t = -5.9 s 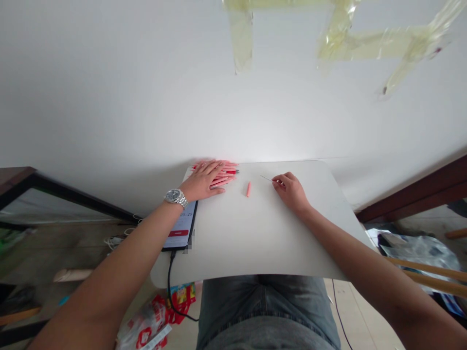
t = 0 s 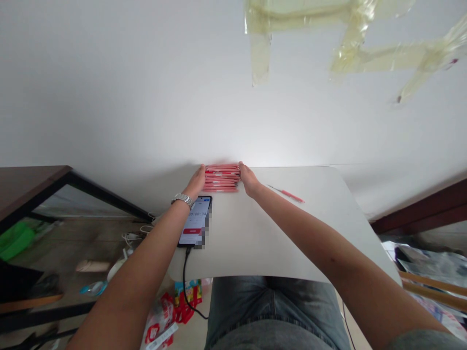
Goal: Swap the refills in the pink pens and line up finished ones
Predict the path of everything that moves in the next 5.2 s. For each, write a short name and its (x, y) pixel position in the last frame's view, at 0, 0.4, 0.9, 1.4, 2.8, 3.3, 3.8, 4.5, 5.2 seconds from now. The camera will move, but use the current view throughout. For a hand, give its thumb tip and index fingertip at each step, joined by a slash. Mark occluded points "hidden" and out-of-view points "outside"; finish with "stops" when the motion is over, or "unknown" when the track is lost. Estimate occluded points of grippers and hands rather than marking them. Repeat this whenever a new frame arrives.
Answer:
small clear pen tip: hidden hidden hidden hidden (269, 185) (267, 183) (263, 193) (260, 205) (260, 205)
left hand: (204, 165)/(210, 167) (213, 162)/(217, 161) (257, 178)/(259, 178) (259, 187)/(260, 184) (269, 187)/(269, 183) (267, 183)/(265, 184) (255, 180)/(255, 180) (256, 188)/(256, 191) (255, 217)/(255, 212)

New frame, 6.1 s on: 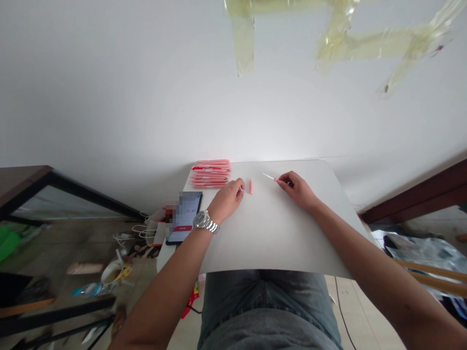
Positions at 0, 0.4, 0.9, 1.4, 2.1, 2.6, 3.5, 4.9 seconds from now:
left hand: (241, 192)/(246, 193) (250, 180)/(250, 180) (249, 183)/(250, 181) (257, 194)/(263, 184) (260, 184)/(263, 178) (256, 183)/(257, 179) (257, 191)/(256, 180) (258, 187)/(255, 180)

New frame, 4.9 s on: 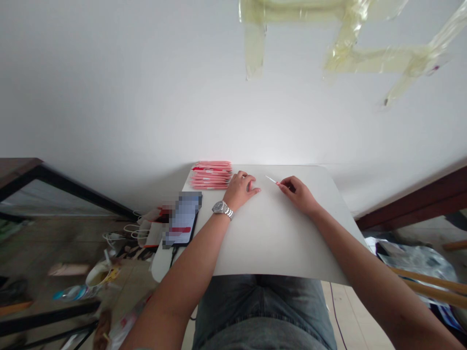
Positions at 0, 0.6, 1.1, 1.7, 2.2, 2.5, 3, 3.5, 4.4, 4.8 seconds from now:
pink pen barrel: (286, 188) (286, 188) (286, 187) (284, 190) (285, 189) (286, 187) (287, 187) (286, 187) (286, 185) (277, 181)
white pen refill: (273, 180) (273, 180) (273, 180) (269, 184) (268, 181) (259, 175) (245, 185) (243, 189) (244, 189) (245, 194)
left hand: (259, 190)/(255, 183) (258, 190)/(254, 182) (258, 187)/(255, 179) (267, 184)/(268, 181) (261, 178)/(261, 177) (249, 170)/(249, 172) (239, 170)/(241, 169) (245, 177)/(245, 175) (244, 177)/(245, 177) (249, 176)/(251, 174)
right hand: (280, 185)/(281, 187) (279, 185)/(281, 187) (279, 186)/(281, 187) (278, 188)/(278, 188) (278, 187)/(279, 188) (279, 186)/(281, 187) (280, 185)/(282, 186) (280, 185)/(282, 186) (279, 183)/(281, 185) (270, 180)/(273, 182)

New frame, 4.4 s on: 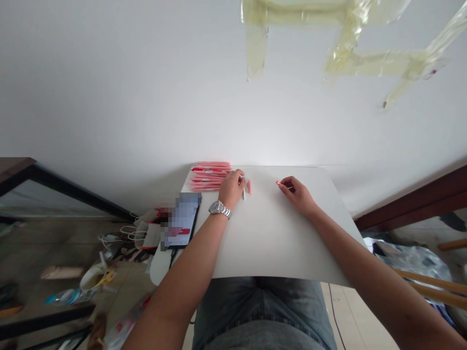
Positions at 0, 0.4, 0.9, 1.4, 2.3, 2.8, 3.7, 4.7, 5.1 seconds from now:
pink pen barrel: (286, 186) (277, 182) (268, 185) stops
left hand: (244, 178)/(245, 178) (248, 177)/(251, 175) (262, 186)/(263, 184) (258, 182)/(258, 182) (257, 184)/(259, 184) (251, 179)/(254, 178) stops
right hand: (279, 185)/(281, 186) (270, 181)/(273, 183) (265, 186)/(266, 186) (271, 185)/(271, 182) (274, 183)/(276, 180) stops

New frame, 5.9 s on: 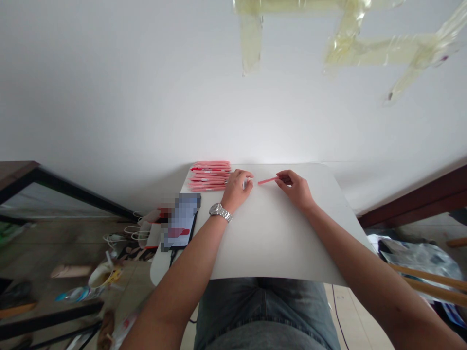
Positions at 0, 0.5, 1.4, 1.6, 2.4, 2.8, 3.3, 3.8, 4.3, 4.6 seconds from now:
pink pen barrel: (269, 180) (271, 176) (278, 174) (277, 174) (266, 186) stops
left hand: (250, 181)/(253, 178) (253, 185)/(256, 182) (249, 179)/(252, 179) (248, 178)/(251, 177) (246, 176)/(249, 176) stops
right hand: (277, 180)/(277, 177) (279, 177)/(281, 175) (284, 177)/(287, 177) (282, 178)/(285, 178) (272, 193)/(276, 193) (270, 188)/(277, 191) (279, 182)/(279, 188) (278, 184)/(278, 187) (275, 185)/(275, 186) (268, 190)/(269, 185)

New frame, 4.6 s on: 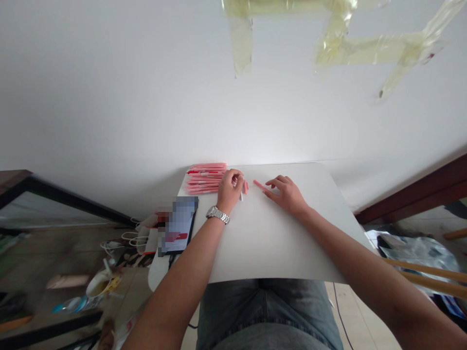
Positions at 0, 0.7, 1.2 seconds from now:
pink pen barrel: (262, 187) (267, 184) (270, 179)
left hand: (240, 177)/(243, 177) (245, 179)/(246, 180) (252, 187)/(251, 184)
right hand: (265, 191)/(266, 186) (272, 187)/(272, 186) (277, 183)/(277, 182)

